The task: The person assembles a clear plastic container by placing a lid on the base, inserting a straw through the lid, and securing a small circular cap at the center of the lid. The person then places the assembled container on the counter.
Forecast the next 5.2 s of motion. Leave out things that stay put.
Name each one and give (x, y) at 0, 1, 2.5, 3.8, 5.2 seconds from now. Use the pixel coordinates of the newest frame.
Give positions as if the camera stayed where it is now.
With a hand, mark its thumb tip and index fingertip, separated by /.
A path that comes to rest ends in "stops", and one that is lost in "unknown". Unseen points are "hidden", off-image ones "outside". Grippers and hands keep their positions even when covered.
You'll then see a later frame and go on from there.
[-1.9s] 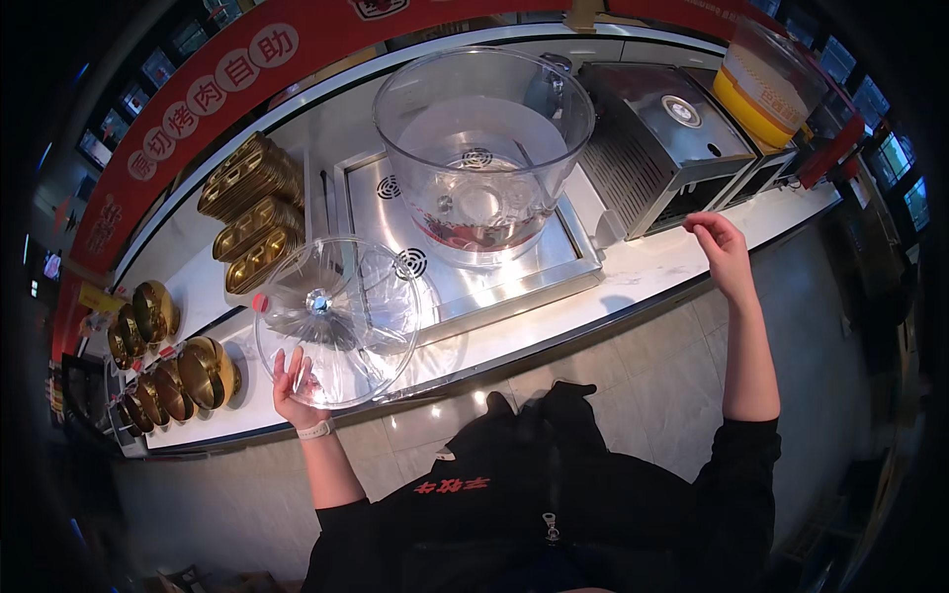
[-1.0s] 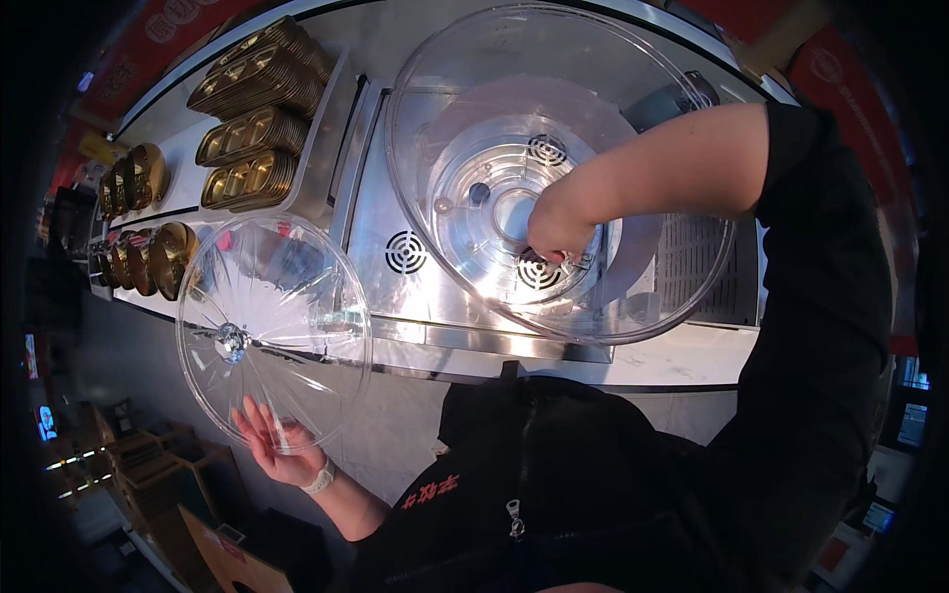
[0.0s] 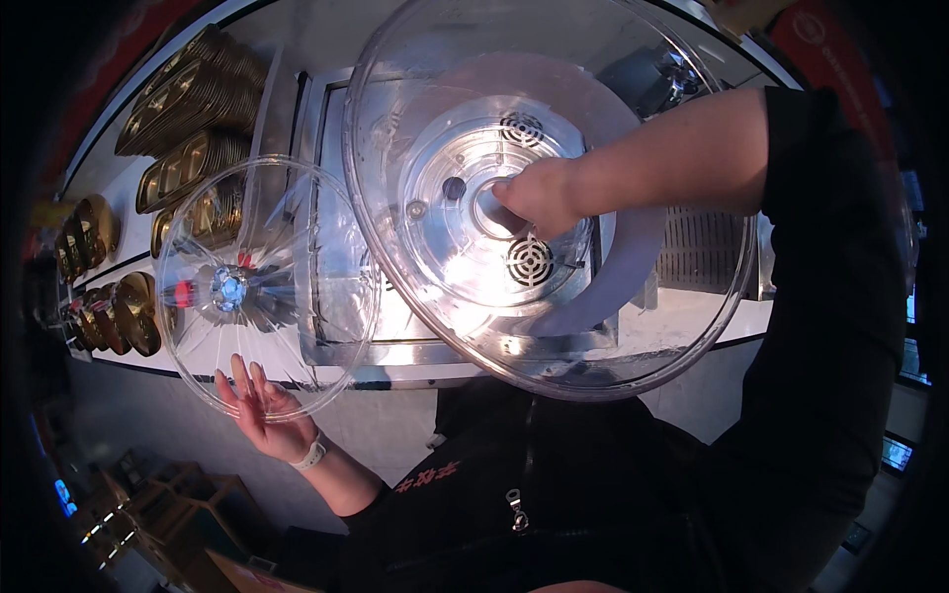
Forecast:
clear round lid with knob: (264, 288) (252, 273) (338, 275) (571, 476) (571, 476)
large clear container with red and white label: (537, 200) (552, 181) (541, 217) (779, 368) (439, 54)
small clear circular cap: (507, 212) hidden (531, 261) (582, 309) (585, 310)
left hand: (239, 405)/(218, 371) (286, 392)/(259, 376) (325, 348)/(314, 330) (613, 321)/(583, 310) unknown
right hand: (541, 234)/(513, 202) (541, 288)/(543, 278) (549, 275)/(552, 269) (584, 310)/(590, 272) (657, 307)/(648, 282)

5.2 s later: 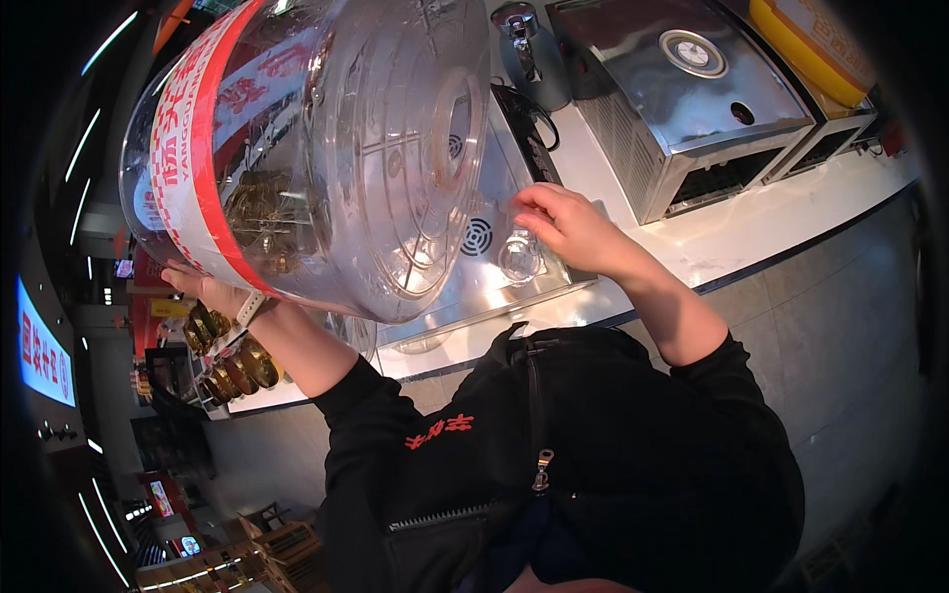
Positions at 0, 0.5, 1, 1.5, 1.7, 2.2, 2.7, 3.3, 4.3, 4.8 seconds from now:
translucent straw-like tube: (501, 206) (502, 214) (523, 194) (519, 198) (510, 204) (507, 205) (497, 212) (497, 222) stops
left hand: (159, 279)/(165, 252) (156, 282)/(160, 259) (171, 276)/(178, 247) (174, 282)/(183, 246) (174, 284)/(182, 247) (172, 287)/(178, 255) (171, 288)/(177, 256) (178, 287)/(186, 253) (177, 295)/(183, 264) (173, 296)/(177, 267)
right hand: (521, 221)/(518, 206) (527, 226)/(515, 210) (532, 188)/(521, 187) (561, 187)/(561, 186) (552, 193)/(557, 189) (552, 193)/(550, 194) (523, 240)/(510, 218) (514, 229)/(512, 228) (501, 234)/(503, 232) (510, 235)/(506, 238)

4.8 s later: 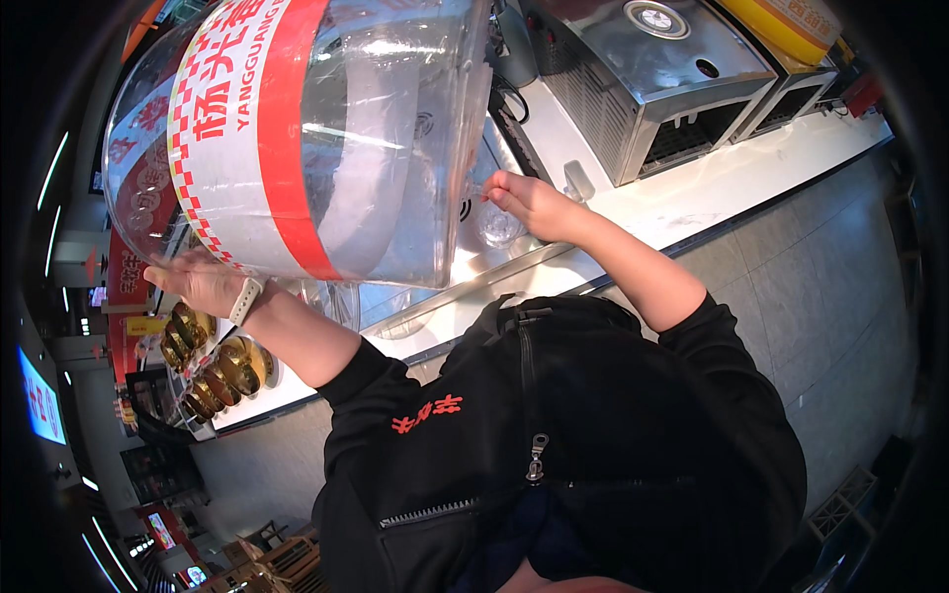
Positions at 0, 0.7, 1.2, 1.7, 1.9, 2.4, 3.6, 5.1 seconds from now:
large clear container with red and white label: (300, 141) (298, 134) (299, 132) (308, 118) (320, 111) (332, 114) (372, 84) (368, 116)
left hand: (147, 279)/(150, 255) (144, 279)/(148, 252) (144, 275)/(152, 252) (155, 265)/(181, 236) (166, 247)/(197, 224) (174, 240)/(205, 222) (283, 200)/(295, 186) (369, 196)/(321, 190)
right hand: (491, 194)/(487, 199) (488, 197)/(493, 188) (481, 187)/(475, 196) (483, 196)/(489, 185) (490, 194)/(496, 183) (492, 194)/(493, 193) (523, 53)/(539, 65) (381, 44)/(405, 29)

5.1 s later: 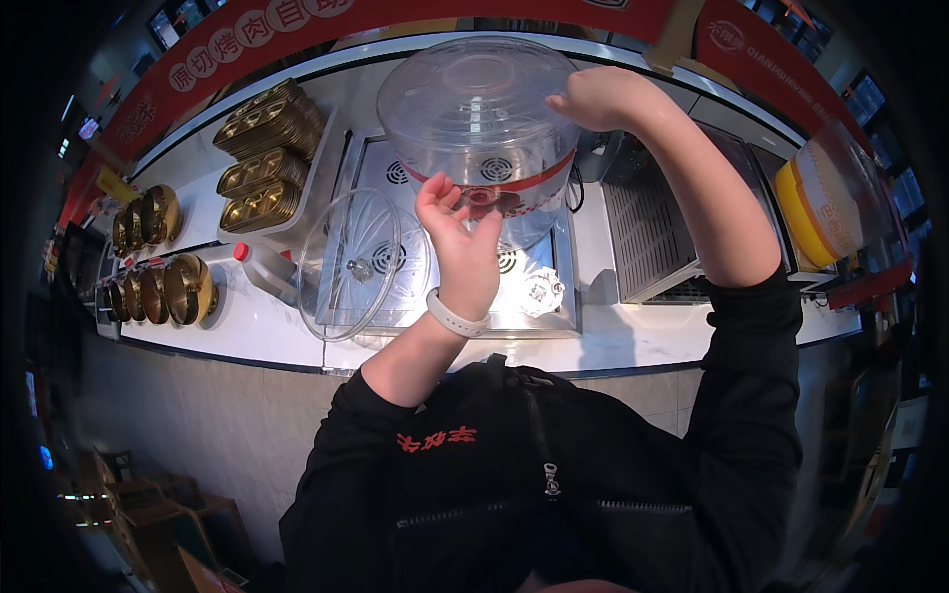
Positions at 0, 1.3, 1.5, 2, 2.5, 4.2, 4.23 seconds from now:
translucent straw-like tube: hidden (608, 43) (604, 37) (569, 52) (549, 36) (571, 48) (571, 48)
left hand: (490, 214)/(438, 176) (545, 114)/(552, 100) (544, 113)/(548, 99) (543, 108)/(546, 88) (541, 94)/(542, 87) stops
right hand: (565, 96)/(579, 96) (595, 42)/(585, 49) (584, 47)/(576, 51) (566, 59)/(566, 62) (550, 61)/(561, 66) (558, 60)/(569, 74) (561, 64)/(571, 77)

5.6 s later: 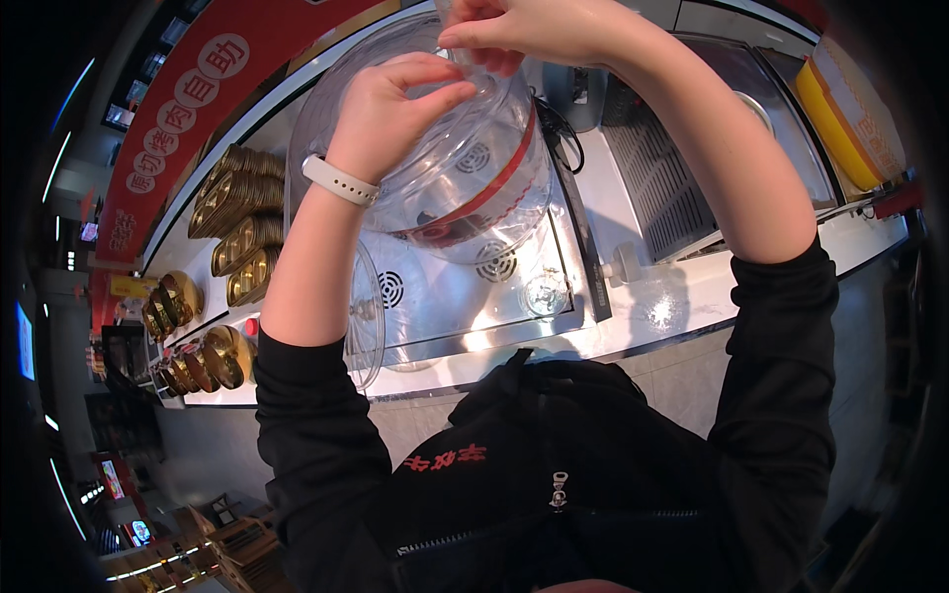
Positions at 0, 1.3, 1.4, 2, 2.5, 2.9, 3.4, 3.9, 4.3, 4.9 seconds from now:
translucent straw-like tube: (448, 21) (464, 40) (459, 40) (455, 37) (464, 41) (469, 47) (469, 52) (467, 53) (473, 55) (488, 30)
left hand: (468, 95)/(459, 81) (469, 92)/(464, 78) (469, 92)/(464, 77) (457, 71)/(456, 52) (463, 73)/(464, 63) (462, 76)/(464, 69) (466, 86)/(468, 71) (467, 107)/(469, 67) (452, 108)/(457, 44) (464, 102)/(465, 42)
right hand: (451, 42)/(475, 50) (470, 59)/(480, 65) (464, 63)/(480, 70) (473, 75)/(480, 77) (479, 82)/(479, 77) (492, 88)/(497, 79) (497, 60)/(481, 45) (471, 72)/(468, 67) (476, 82)/(482, 77) (496, 84)/(493, 67)

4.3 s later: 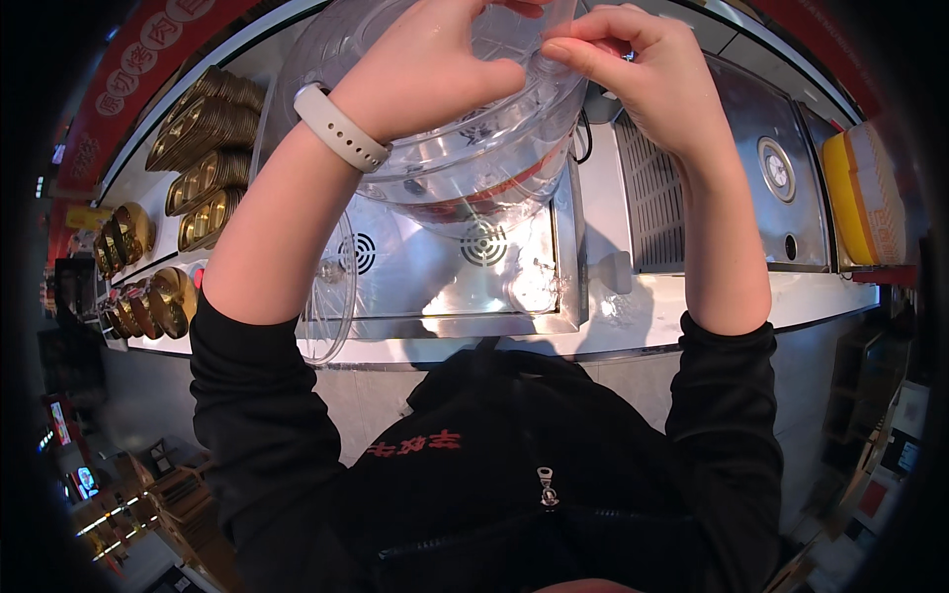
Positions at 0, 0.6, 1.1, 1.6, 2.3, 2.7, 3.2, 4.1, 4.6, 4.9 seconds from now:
translucent straw-like tube: (559, 21) (582, 0) outside outside outside outside (566, 12) outside outside outside
left hand: (515, 73)/(539, 2) (527, 71)/(547, 3) (558, 55)/(548, 35) (553, 55)/(551, 46) (534, 62)/(532, 43) (531, 47)/(525, 35) (540, 48)/(530, 46) (525, 61)/(529, 49) (521, 48)/(519, 42) (522, 53)/(518, 46)
right hand: (555, 53)/(556, 49) (565, 61)/(564, 41) (570, 69)/(568, 38) (573, 46)/(561, 30) (574, 66)/(568, 49) (567, 45)/(562, 32) (573, 53)/(570, 48) (574, 69)/(560, 42) (562, 60)/(550, 43) (558, 66)/(551, 56)

